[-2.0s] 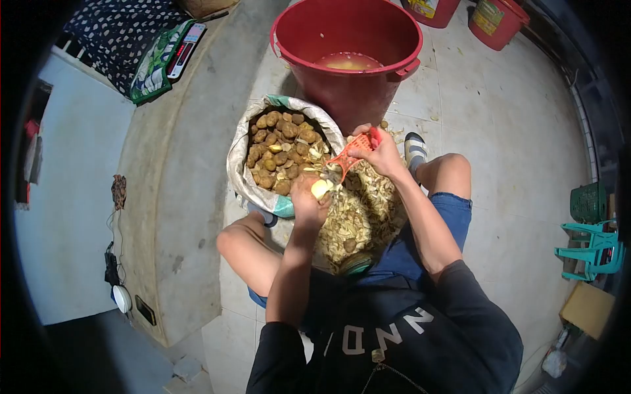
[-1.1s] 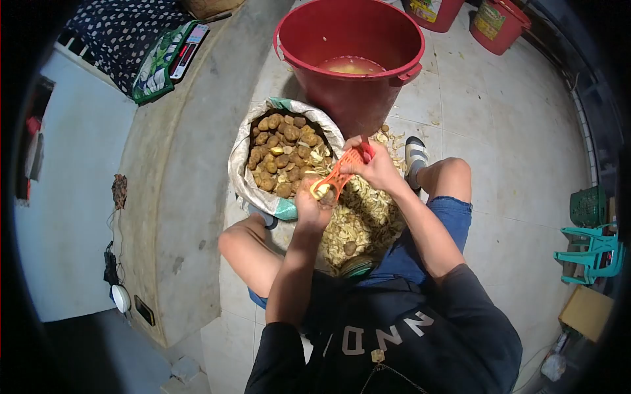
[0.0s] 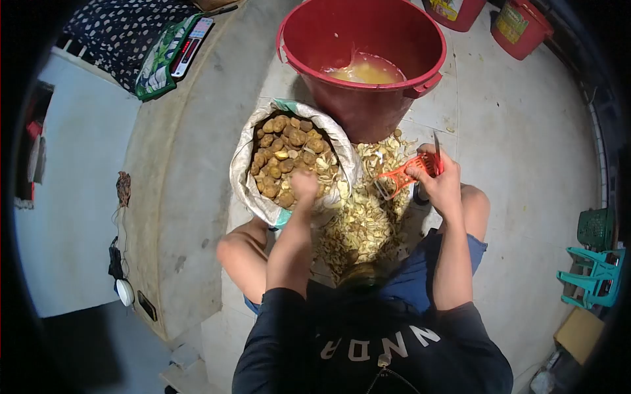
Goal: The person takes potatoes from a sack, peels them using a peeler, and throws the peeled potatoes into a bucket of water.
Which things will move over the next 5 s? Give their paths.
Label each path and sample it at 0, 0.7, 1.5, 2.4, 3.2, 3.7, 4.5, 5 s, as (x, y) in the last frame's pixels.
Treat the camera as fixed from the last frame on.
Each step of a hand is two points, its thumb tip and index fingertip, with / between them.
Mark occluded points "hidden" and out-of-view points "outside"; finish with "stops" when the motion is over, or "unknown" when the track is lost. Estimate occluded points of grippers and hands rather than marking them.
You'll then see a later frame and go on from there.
orange vegetable peeler: (402, 176) (386, 176) (380, 187) (360, 182) (370, 168) (351, 188) (369, 170) (362, 181)
small red-handled knife: (438, 159) (409, 160) (399, 164) (383, 163) (399, 155) (382, 168) (402, 153) (395, 160)
round potato: hidden hidden (292, 167) (324, 215) (326, 200) (322, 201) (327, 204) (330, 205)
left hand: (312, 170)/(309, 170) (305, 162)/(304, 153) (281, 162)/(288, 154) (332, 234)/(327, 207) (325, 212)/(315, 195) (320, 213)/(316, 185) (326, 219)/(323, 191) (330, 224)/(324, 194)
right hand: (409, 169)/(421, 152) (390, 171)/(398, 152) (382, 178)/(391, 158) (353, 188)/(365, 163) (365, 169)/(380, 153) (347, 193)/(360, 169) (366, 176)/(380, 155) (359, 183)/(372, 157)

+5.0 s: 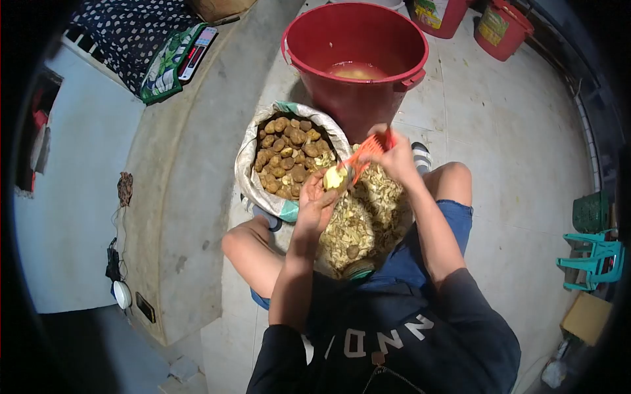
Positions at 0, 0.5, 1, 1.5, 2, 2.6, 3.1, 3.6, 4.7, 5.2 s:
orange vegetable peeler: (363, 156) (357, 171) (377, 143) (363, 156) (358, 165) (367, 151) (350, 164) (357, 156) (361, 150) (355, 155)
small red-handled knife: (389, 136) (383, 146) (402, 123) (388, 137) (384, 143) (395, 134) (378, 144) (390, 138) (387, 131) (381, 137)
round potato: (335, 178) (339, 187) (338, 186) (334, 179) (334, 180) (333, 174) (318, 176) (320, 176) (323, 191) (324, 190)
left hand: (336, 194)/(330, 170) (344, 204)/(337, 174) (344, 207)/(337, 178) (332, 191)/(331, 169) (332, 190)/(329, 164) (326, 184)/(325, 164) (303, 174)/(314, 167) (305, 177)/(316, 167) (307, 183)/(323, 178) (307, 182)/(322, 179)
right hand: (360, 157)/(370, 135) (361, 167)/(367, 146) (372, 142)/(382, 127) (360, 158)/(369, 138) (355, 170)/(362, 146) (362, 152)/(374, 132) (347, 167)/(357, 145) (357, 153)/(368, 135) (356, 152)/(365, 134) (353, 156)/(362, 139)

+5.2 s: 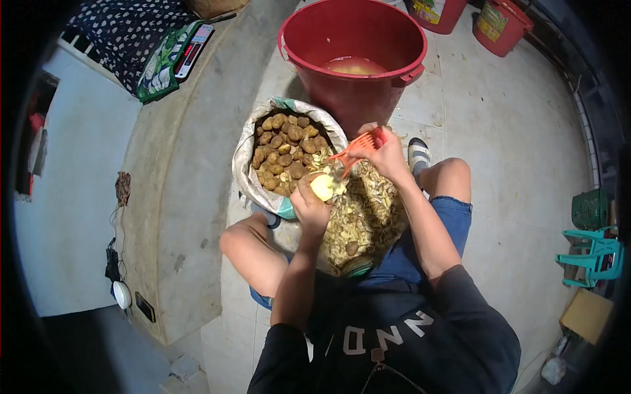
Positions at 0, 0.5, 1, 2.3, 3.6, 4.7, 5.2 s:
orange vegetable peeler: (353, 152) (360, 144) (347, 160) (348, 165) (360, 154) (347, 163) (362, 143)
small red-handled knife: (380, 133) (389, 127) (373, 141) (377, 142) (389, 134) (377, 138) (395, 128)
left hand: (304, 179)/(320, 176) (302, 180)/(317, 179) (299, 182)/(312, 176) (307, 181)/(321, 178) (296, 167)/(310, 168) (315, 173)/(326, 177) (313, 175)/(322, 178)
right hand: (351, 152)/(360, 135) (356, 146)/(367, 131) (343, 161)/(352, 137) (347, 162)/(354, 143) (359, 156)/(368, 136) (347, 157)/(356, 138) (363, 140)/(374, 124)

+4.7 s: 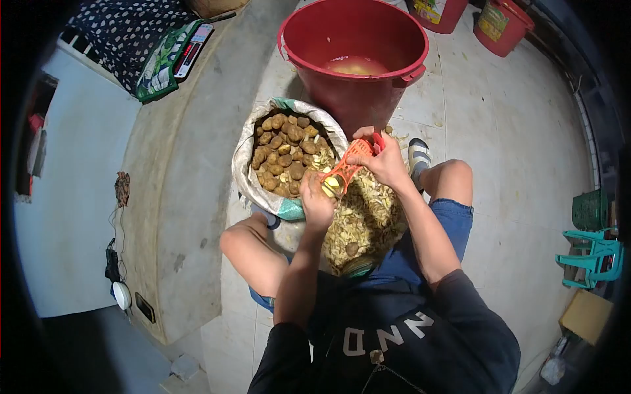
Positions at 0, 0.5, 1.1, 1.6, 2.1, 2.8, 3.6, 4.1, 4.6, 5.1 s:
orange vegetable peeler: (347, 165) (362, 145) (413, 138) (396, 138) (386, 144) (365, 154) (353, 156) (349, 165) (348, 162) (358, 155)
small red-handled knife: (378, 140) (396, 129) (448, 125) (427, 123) (413, 126) (387, 135) (378, 139) (371, 141) (369, 144) (381, 137)
round potato: (331, 186) (326, 189) (339, 58) hidden hidden hidden hidden hidden hidden hidden
round potato: hidden hidden hidden hidden hidden (301, 158) (319, 187) (328, 195) (327, 202) (324, 199)
left hand: (315, 175)/(325, 178) (313, 177)/(322, 180) (345, 131)/(343, 133) (250, 164)/(243, 150) (267, 172)/(258, 157) (289, 148)/(297, 143) (311, 176)/(321, 173) (322, 177)/(333, 175) (320, 181)/(331, 181) (321, 181)/(332, 182)
right hand: (347, 159)/(356, 140) (364, 142)/(374, 126) (418, 129)/(428, 120) (399, 128)/(412, 121) (389, 135)/(399, 125) (363, 152)/(376, 133) (351, 157)/(360, 141) (349, 163)/(358, 144) (349, 158)/(355, 140) (355, 155)/(362, 139)

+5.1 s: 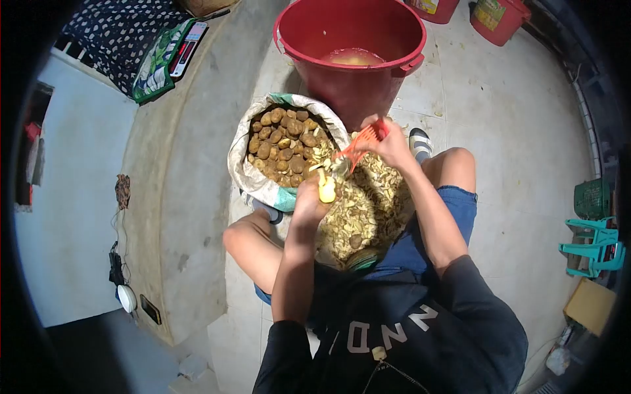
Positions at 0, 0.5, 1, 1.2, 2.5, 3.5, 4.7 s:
orange vegetable peeler: (359, 146) (344, 181) (358, 145) (341, 183) (356, 152) (366, 138) (363, 140)
small red-handled knife: (382, 126) (363, 158) (382, 128) (359, 161) (380, 133) (390, 118) (390, 120)
round potato: (326, 191) (327, 191) (330, 195) (329, 191) (321, 165) (333, 177) (330, 174)
left hand: (323, 174)/(334, 174) (321, 172)/(335, 171) (328, 178)/(337, 180) (325, 177)/(333, 178) (312, 165)/(318, 154) (328, 192)/(331, 163) (324, 184)/(328, 159)
right hand: (356, 146)/(362, 129) (345, 176)/(350, 151) (356, 143)/(365, 127) (344, 175)/(347, 154) (353, 151)/(361, 139) (361, 144)/(369, 125) (360, 141)/(369, 122)

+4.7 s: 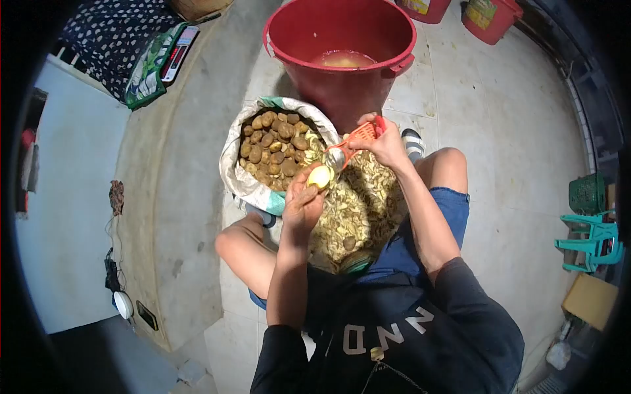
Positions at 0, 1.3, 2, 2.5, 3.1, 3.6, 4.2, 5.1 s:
orange vegetable peeler: (353, 143) (343, 158) (359, 143) (353, 146) (341, 162) (352, 150) (345, 162) (378, 129)
small red-handled knife: (380, 122) (377, 131) (387, 120) (386, 123) (374, 134) (382, 124) (376, 133) (417, 110)
round potato: (319, 177) (319, 173) (310, 172) (316, 182) (319, 182) (309, 181) (322, 183) (337, 159)
left hand: (314, 187)/(318, 162) (312, 181)/(316, 161) (296, 176)/(304, 159) (318, 190)/(311, 169) (308, 188)/(313, 169) (312, 188)/(304, 167) (318, 190)/(320, 169) (323, 147)/(335, 145)
right hand: (350, 144)/(358, 124) (343, 155)/(352, 131) (356, 142)/(363, 124) (353, 144)/(359, 125) (343, 159)/(349, 134) (351, 148)/(356, 128) (345, 160)/(351, 135) (380, 126)/(389, 107)

